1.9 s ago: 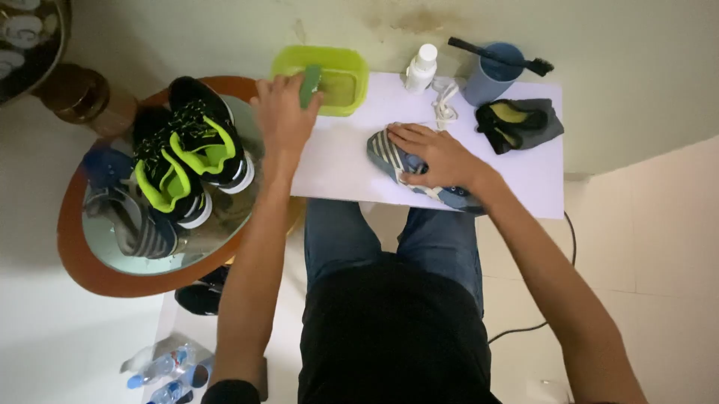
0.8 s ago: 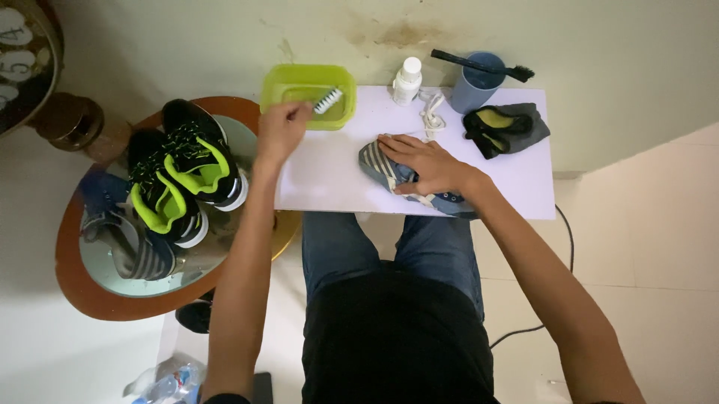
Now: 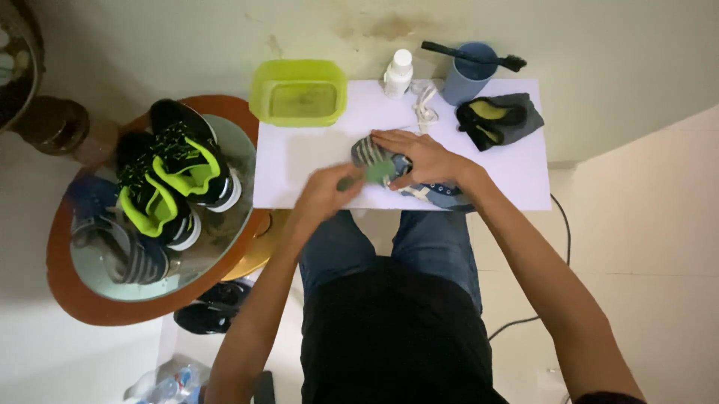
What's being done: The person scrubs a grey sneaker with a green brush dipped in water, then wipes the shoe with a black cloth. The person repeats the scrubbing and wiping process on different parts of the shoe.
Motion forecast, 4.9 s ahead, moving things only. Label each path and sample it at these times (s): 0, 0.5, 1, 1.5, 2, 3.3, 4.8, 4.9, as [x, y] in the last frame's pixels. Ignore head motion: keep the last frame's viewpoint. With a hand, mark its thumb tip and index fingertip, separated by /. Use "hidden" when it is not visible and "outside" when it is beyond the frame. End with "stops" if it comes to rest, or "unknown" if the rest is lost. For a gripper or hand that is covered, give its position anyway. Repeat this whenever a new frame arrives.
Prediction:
green scrub brush: [368, 175] [356, 166] [350, 162] [350, 164] [349, 167] [369, 174] [363, 184] [362, 165]
left hand: [365, 184]/[362, 171] [359, 177]/[352, 171] [349, 173]/[345, 165] [347, 177]/[344, 169] [346, 178]/[343, 171] [369, 184]/[366, 175] [362, 196]/[358, 181] [360, 180]/[354, 165]

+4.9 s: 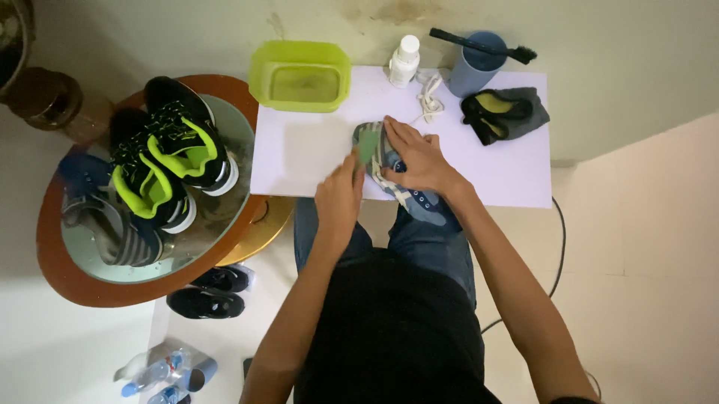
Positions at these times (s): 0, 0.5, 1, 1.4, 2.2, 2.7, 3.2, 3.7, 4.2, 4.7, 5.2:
green scrub brush: [364, 155] [358, 165] [361, 154] [369, 127] [372, 148] [376, 163] [377, 164] [378, 164] [379, 159] [371, 158] [365, 162]
grey and blue striped sneaker: [406, 180] [405, 179] [402, 177] [405, 165] [407, 170] [407, 169] [408, 167] [408, 167] stops
left hand: [361, 170]/[356, 154] [357, 176]/[352, 160] [362, 168]/[355, 154] [368, 140]/[362, 126] [369, 159]/[367, 147] [374, 179]/[369, 161] [378, 177]/[370, 160] [379, 179]/[374, 163] [381, 174]/[371, 156] [371, 168]/[365, 157] [365, 176]/[359, 155]
right hand: [379, 173]/[382, 123] [380, 171]/[384, 123] [382, 171]/[381, 122] [382, 156]/[386, 111] [384, 163]/[386, 114] [379, 169]/[388, 112] [383, 169]/[388, 109] [382, 169]/[389, 109] [383, 160]/[390, 102] stops

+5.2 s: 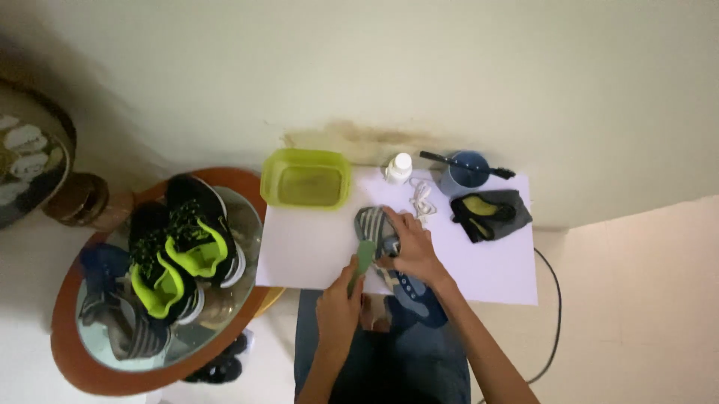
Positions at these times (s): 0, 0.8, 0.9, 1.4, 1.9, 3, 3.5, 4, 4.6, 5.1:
green scrub brush: [361, 266] [365, 212] [350, 208] [305, 176] [317, 175] [310, 183] [365, 245] [364, 246] [368, 220] [374, 211]
left hand: [361, 280]/[355, 258] [363, 220]/[360, 203] [350, 218]/[349, 207] [303, 181]/[304, 168] [310, 175]/[309, 176] [296, 191]/[304, 178] [365, 265]/[363, 255] [364, 268]/[362, 255] [368, 233]/[367, 229] [374, 222]/[374, 222]

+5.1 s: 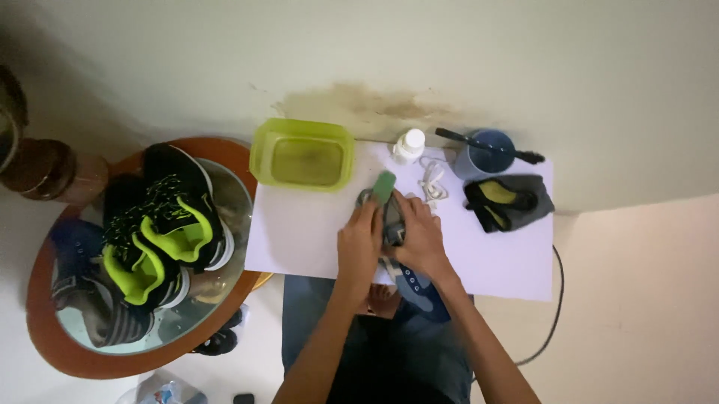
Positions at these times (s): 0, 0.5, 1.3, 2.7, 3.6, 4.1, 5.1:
green scrub brush: [380, 196] [381, 199] [373, 251] [363, 206] [376, 205] [376, 220] [375, 232]
left hand: [379, 209]/[379, 209] [380, 214]/[380, 207] [374, 272]/[372, 256] [362, 219]/[361, 209] [373, 217]/[374, 211] [375, 236]/[374, 220] [373, 247]/[376, 243]

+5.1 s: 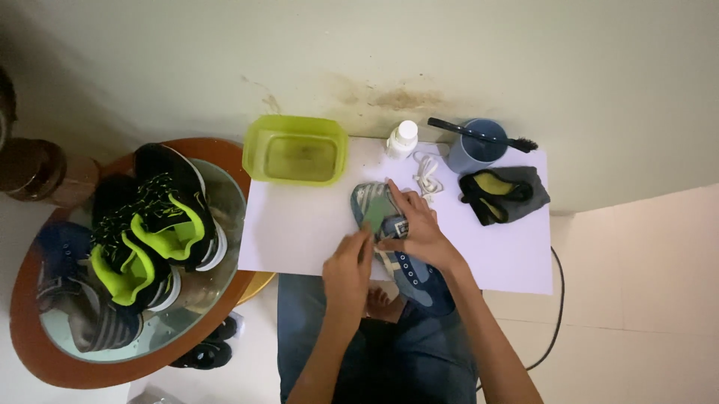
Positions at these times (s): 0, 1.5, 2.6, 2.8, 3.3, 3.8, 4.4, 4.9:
green scrub brush: [371, 223] [374, 226] [376, 215] [374, 232] [375, 203] [367, 214] [360, 223] [361, 248]
left hand: [369, 238]/[372, 234] [377, 256]/[376, 227] [371, 239]/[374, 216] [372, 256]/[374, 235] [364, 223]/[372, 204] [362, 233]/[369, 218] [353, 243]/[355, 222] [361, 276]/[359, 250]

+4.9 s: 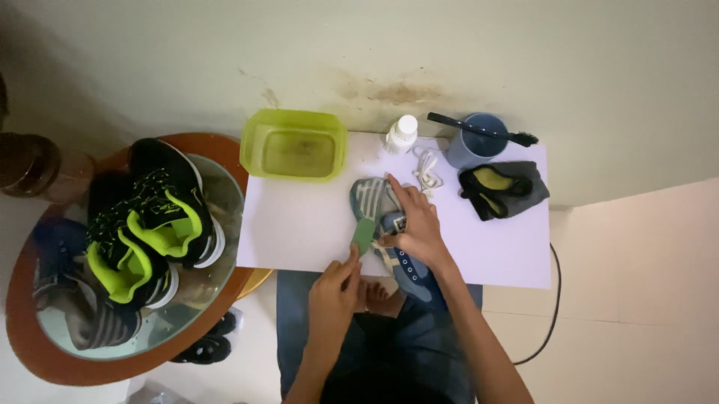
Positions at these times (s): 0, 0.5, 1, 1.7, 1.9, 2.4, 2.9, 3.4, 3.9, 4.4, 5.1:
green scrub brush: [359, 244] [358, 214] [324, 229] [295, 194] [283, 151] [301, 150] [307, 148] [306, 150] [300, 145] [283, 149] [368, 197]
left hand: [360, 272]/[357, 246] [353, 236]/[354, 216] [319, 244]/[321, 225] [294, 211]/[293, 197] [279, 165]/[282, 145] [295, 155]/[302, 144] [294, 157]/[296, 155] [286, 165]/[296, 159] [282, 149]/[293, 142] [268, 156]/[280, 145] [364, 217]/[362, 208]

